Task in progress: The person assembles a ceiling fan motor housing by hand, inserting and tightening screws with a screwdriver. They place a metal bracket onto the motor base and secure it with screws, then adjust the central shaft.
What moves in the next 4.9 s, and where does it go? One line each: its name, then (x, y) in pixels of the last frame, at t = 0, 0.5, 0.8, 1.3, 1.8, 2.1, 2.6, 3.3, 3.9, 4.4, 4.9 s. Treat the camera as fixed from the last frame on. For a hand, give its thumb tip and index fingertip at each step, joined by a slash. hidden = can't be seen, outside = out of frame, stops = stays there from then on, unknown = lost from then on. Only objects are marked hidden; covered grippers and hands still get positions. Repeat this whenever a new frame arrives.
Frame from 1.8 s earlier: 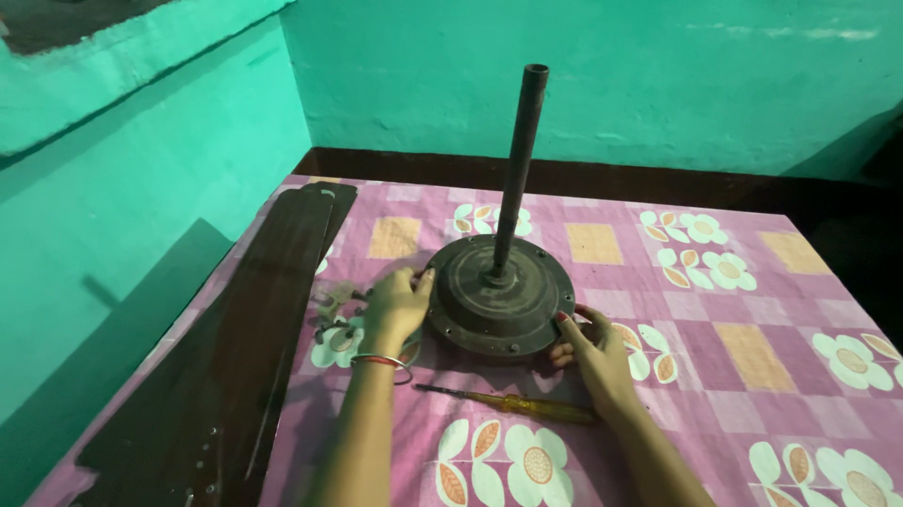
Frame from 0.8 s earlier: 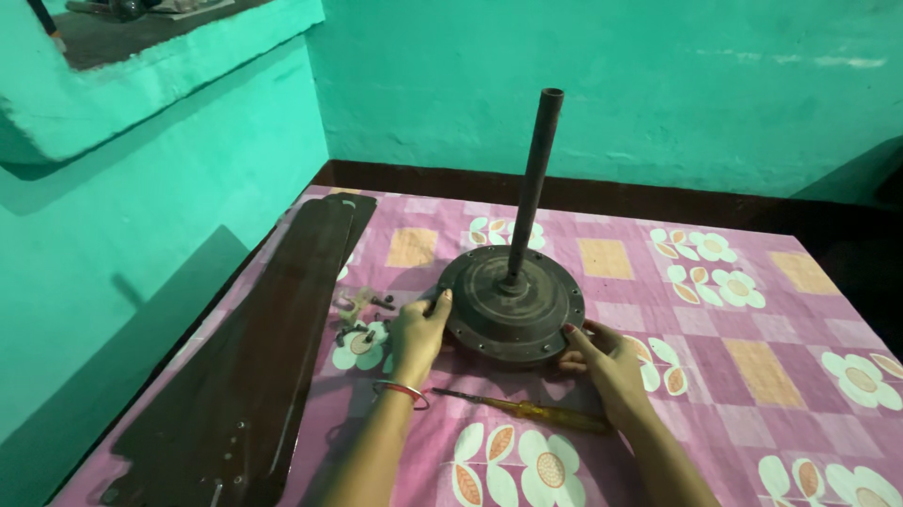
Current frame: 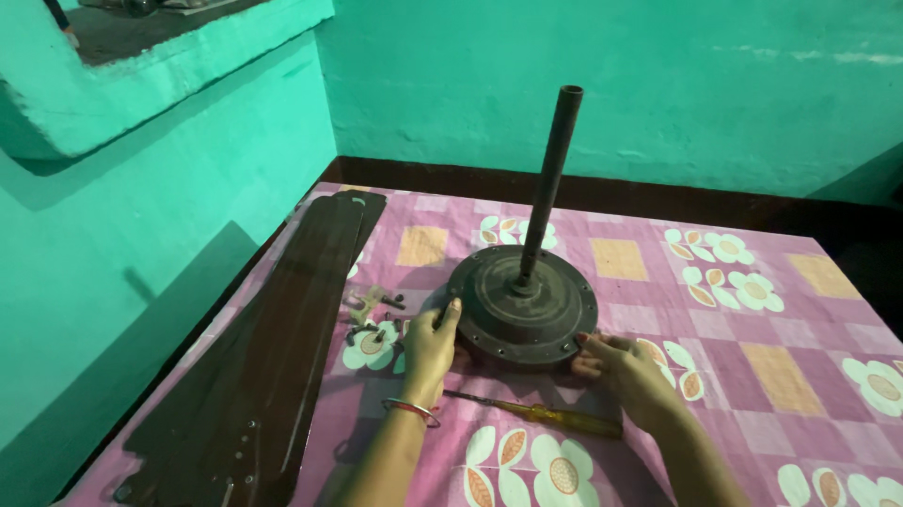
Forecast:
left hand: (459, 300)/(457, 325) (464, 317)/(467, 327) (458, 307)/(458, 319) (460, 300)/(455, 303) (453, 305)/(454, 316) (460, 297)/(444, 290) (458, 307)/(458, 301) (461, 304)/(454, 301) (457, 316)/(453, 305) (455, 306)/(453, 307) (349, 291)/(347, 287)
right hand: (588, 338)/(575, 342) (601, 335)/(586, 339) (596, 339)/(580, 344) (597, 338)/(583, 345) (592, 343)/(575, 350) (592, 347)/(577, 352) (589, 343)/(574, 352) (581, 338)/(577, 361) (593, 334)/(581, 342) (597, 330)/(590, 340) (537, 337)/(547, 329)

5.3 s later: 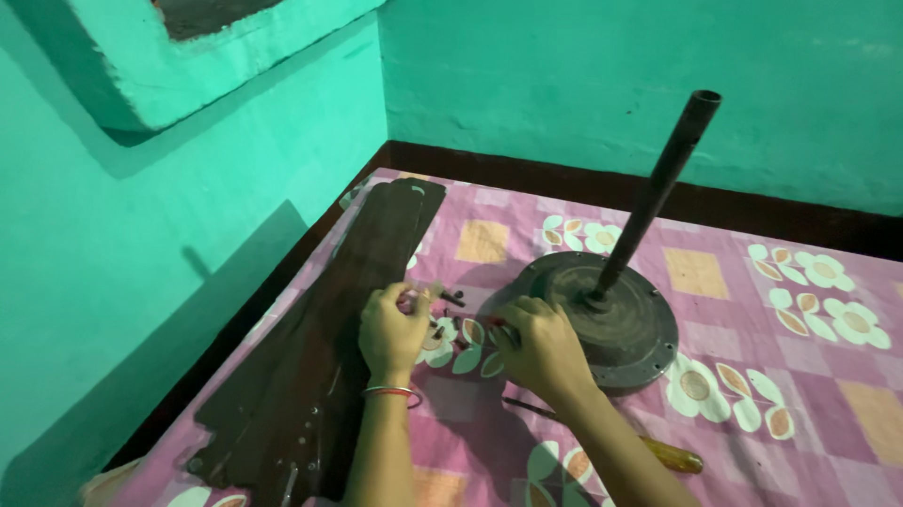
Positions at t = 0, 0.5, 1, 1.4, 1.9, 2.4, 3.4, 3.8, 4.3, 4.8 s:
small pale bracket: (427, 294) (422, 298) (420, 294) (418, 292) (416, 289) (417, 274) (415, 260) (429, 265) (459, 262) (595, 301)
left hand: (424, 294)/(409, 289) (419, 305)/(407, 282) (430, 302)/(435, 283) (427, 299)/(432, 280) (414, 297)/(404, 283) (414, 286)/(409, 274) (419, 280)/(413, 267) (425, 282)/(416, 264) (451, 278)/(447, 261) (570, 319)/(569, 291)
right hand: (497, 333)/(493, 320) (472, 312)/(455, 290) (450, 299)/(458, 290) (452, 307)/(457, 298) (460, 303)/(452, 292) (458, 313)/(442, 311) (443, 314)/(442, 309) (445, 310)/(441, 302) (462, 302)/(459, 286) (641, 300)/(632, 288)

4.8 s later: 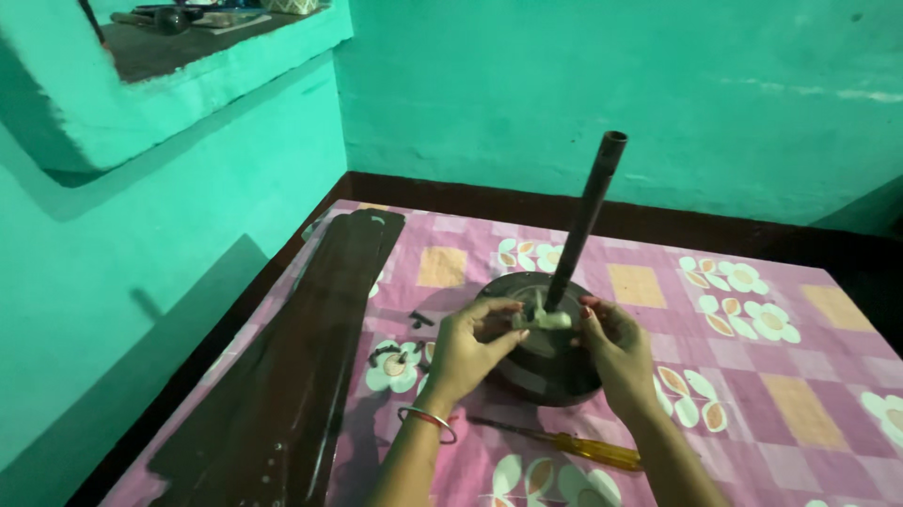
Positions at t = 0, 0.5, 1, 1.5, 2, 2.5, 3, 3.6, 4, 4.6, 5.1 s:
small pale bracket: (543, 317) (562, 329) (561, 312) (562, 311) (564, 308) stops
left hand: (522, 336)/(519, 309) (543, 340)/(541, 313) (545, 318)/(536, 296) (543, 316)/(530, 295) (547, 317)/(533, 291) (552, 318)/(539, 301) (556, 316)/(542, 307) (547, 313)/(533, 299) stops
right hand: (585, 312)/(577, 302) (592, 313)/(595, 304) (593, 318)/(593, 303) (583, 318)/(586, 301) (586, 311)/(590, 301) (584, 312)/(588, 299) (596, 312)/(599, 295) (585, 329)/(583, 312) (596, 324)/(602, 309) (572, 332)/(575, 320) (568, 331)/(567, 316)

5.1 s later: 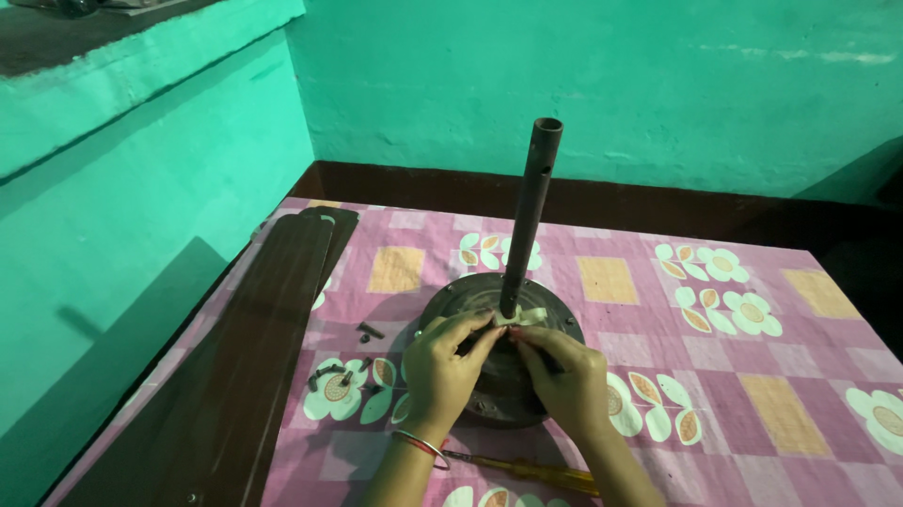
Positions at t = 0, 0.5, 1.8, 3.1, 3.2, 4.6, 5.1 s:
yellow-handled screwdriver: (522, 470) (522, 470) (522, 470) (522, 470) (522, 470) (524, 471) (635, 440)
right hand: (522, 344)/(520, 328) (523, 340)/(522, 326) (523, 329)/(539, 305) (515, 333)/(522, 319) (514, 333)/(521, 321) (514, 490)/(516, 459) (646, 477)/(634, 455)

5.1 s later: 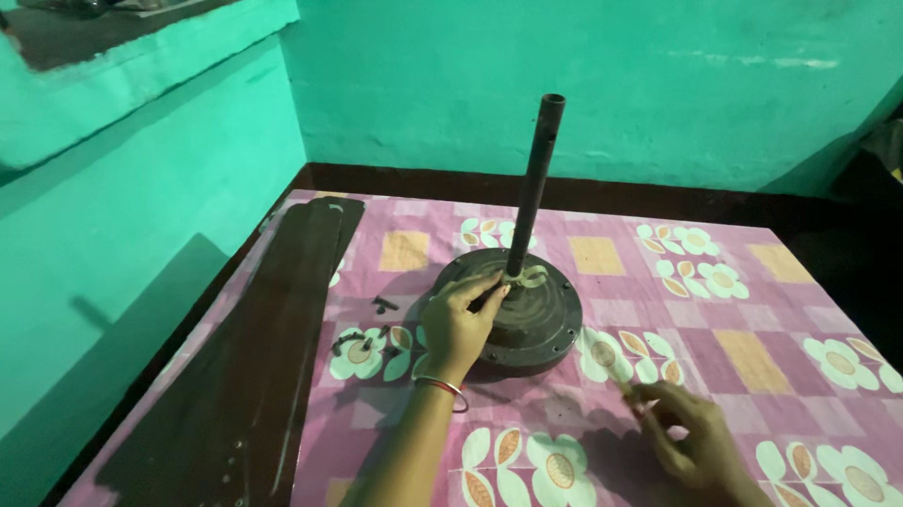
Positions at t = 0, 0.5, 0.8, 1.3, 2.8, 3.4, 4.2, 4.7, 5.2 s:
yellow-handled screwdriver: (625, 384) (545, 368) (554, 372) (555, 376) (555, 374) (562, 371) stops
right hand: (636, 412)/(625, 395) (552, 395)/(558, 360) (561, 396)/(565, 367) (562, 401)/(565, 371) (562, 400)/(564, 374) (561, 397)/(575, 376) (568, 396)/(581, 372) stops

